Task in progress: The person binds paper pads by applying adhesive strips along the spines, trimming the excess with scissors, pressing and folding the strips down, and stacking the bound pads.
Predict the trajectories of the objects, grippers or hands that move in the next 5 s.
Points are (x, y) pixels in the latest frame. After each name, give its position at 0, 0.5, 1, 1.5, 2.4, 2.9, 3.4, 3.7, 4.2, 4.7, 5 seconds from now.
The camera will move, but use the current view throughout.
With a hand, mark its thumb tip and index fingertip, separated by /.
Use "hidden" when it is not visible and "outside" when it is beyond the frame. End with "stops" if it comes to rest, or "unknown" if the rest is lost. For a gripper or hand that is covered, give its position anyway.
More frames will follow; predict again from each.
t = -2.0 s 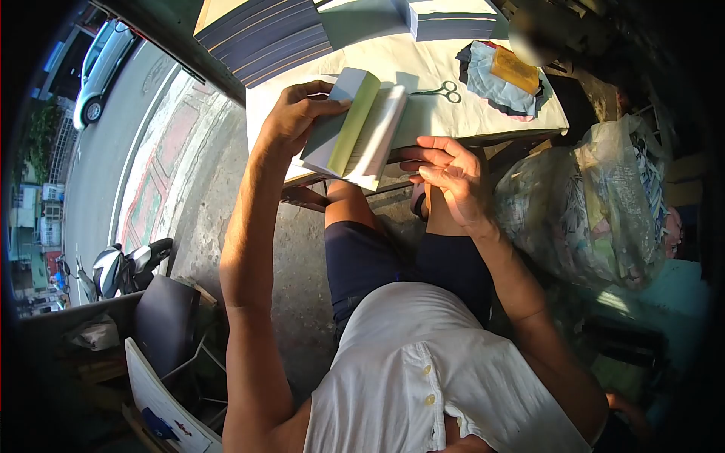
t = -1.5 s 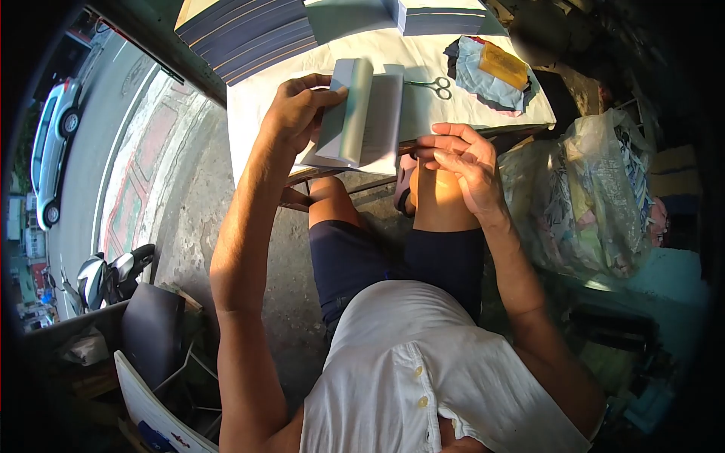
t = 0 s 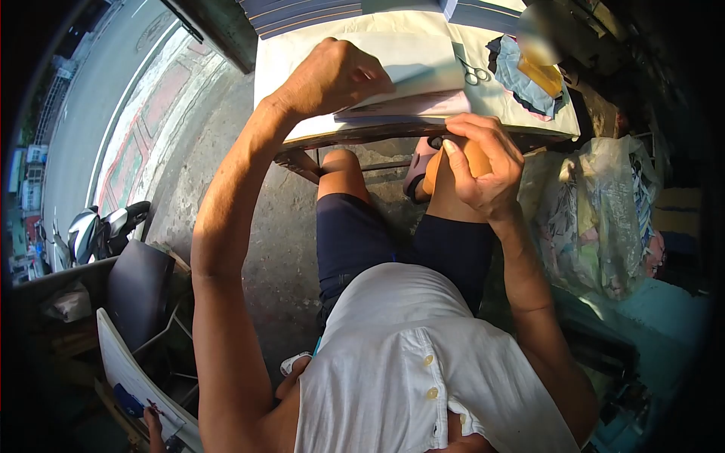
white paper pad with colored pages: (402, 79) (411, 76) (409, 77) (405, 73) (403, 73) (395, 55) (405, 70) (400, 80) (400, 74) (395, 75) (391, 95)
small metal scissors: (471, 71) (470, 70) (485, 84) (499, 99) stops
tan adhesive paper strip: hidden hidden hidden hidden hidden hidden (340, 224) (371, 244) (427, 280) (474, 246) (492, 231)
left hand: (378, 90)/(378, 79) (385, 110)/(389, 87) (385, 79)/(372, 83) (378, 68)/(364, 84) (371, 65)/(355, 80) (365, 58)/(353, 78) (365, 57)/(353, 80) (361, 55)/(357, 75) (362, 59)/(358, 74) (344, 98)/(361, 42) (351, 141)/(347, 86)
right hand: (455, 140)/(458, 125) (482, 87)/(478, 74) (477, 110)/(480, 98) (417, 145)/(412, 135) (400, 133)/(396, 121) (377, 99)/(382, 84) (368, 244)/(349, 247) (394, 327)/(379, 329) (486, 300)/(487, 284) (506, 245)/(506, 241) (499, 245)/(498, 241)

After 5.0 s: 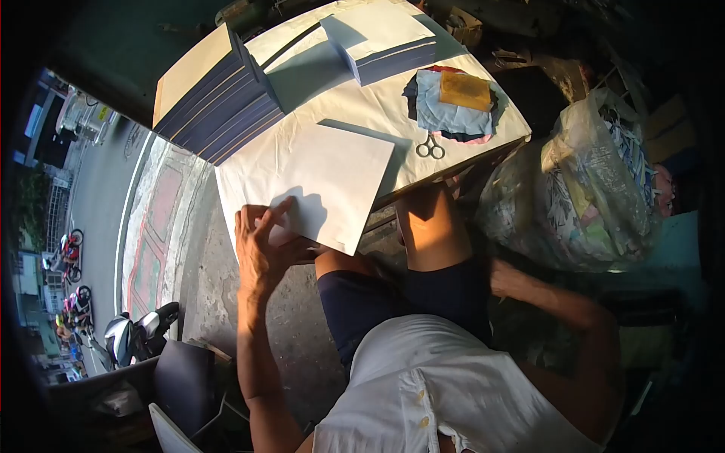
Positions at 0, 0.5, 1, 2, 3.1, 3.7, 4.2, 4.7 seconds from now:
white paper pad with colored pages: (331, 187) (332, 143) stops
tan adhesive paper strip: (419, 304) (451, 271) (471, 180) (483, 91) (512, 106) (474, 63) (477, 86) (503, 105)
left hand: (310, 241)/(287, 199) (404, 242)/(382, 186) (474, 182)/(469, 174) (490, 140)/(477, 81) (533, 54)/(529, 51) (468, 37)/(428, 27) (489, 141)/(482, 67) (480, 133)/(472, 61)
right hand: (496, 268)/(494, 264) (489, 262)/(474, 262) (498, 166)/(496, 166) (497, 94)/(497, 101) (555, 112)/(554, 93) (503, 95)/(501, 98) (500, 105)/(505, 107) (532, 125)/(532, 130)

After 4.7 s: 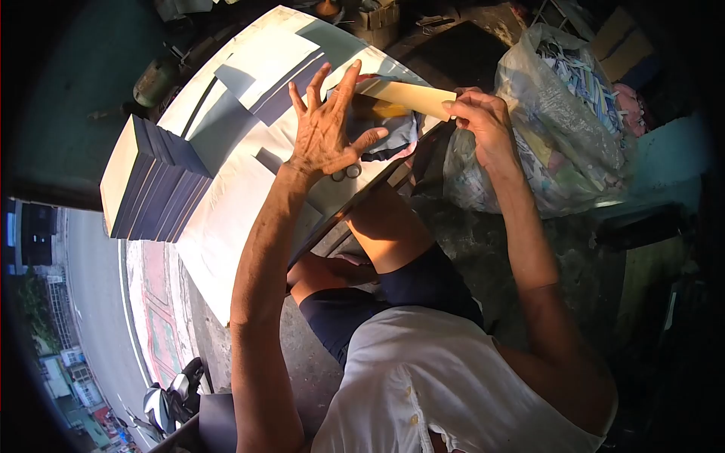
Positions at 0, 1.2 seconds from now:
tan adhesive paper strip: (406, 96) (485, 119)
left hand: (390, 136)/(356, 64) (364, 130)/(335, 88)
right hand: (447, 104)/(450, 109) (521, 142)/(526, 144)

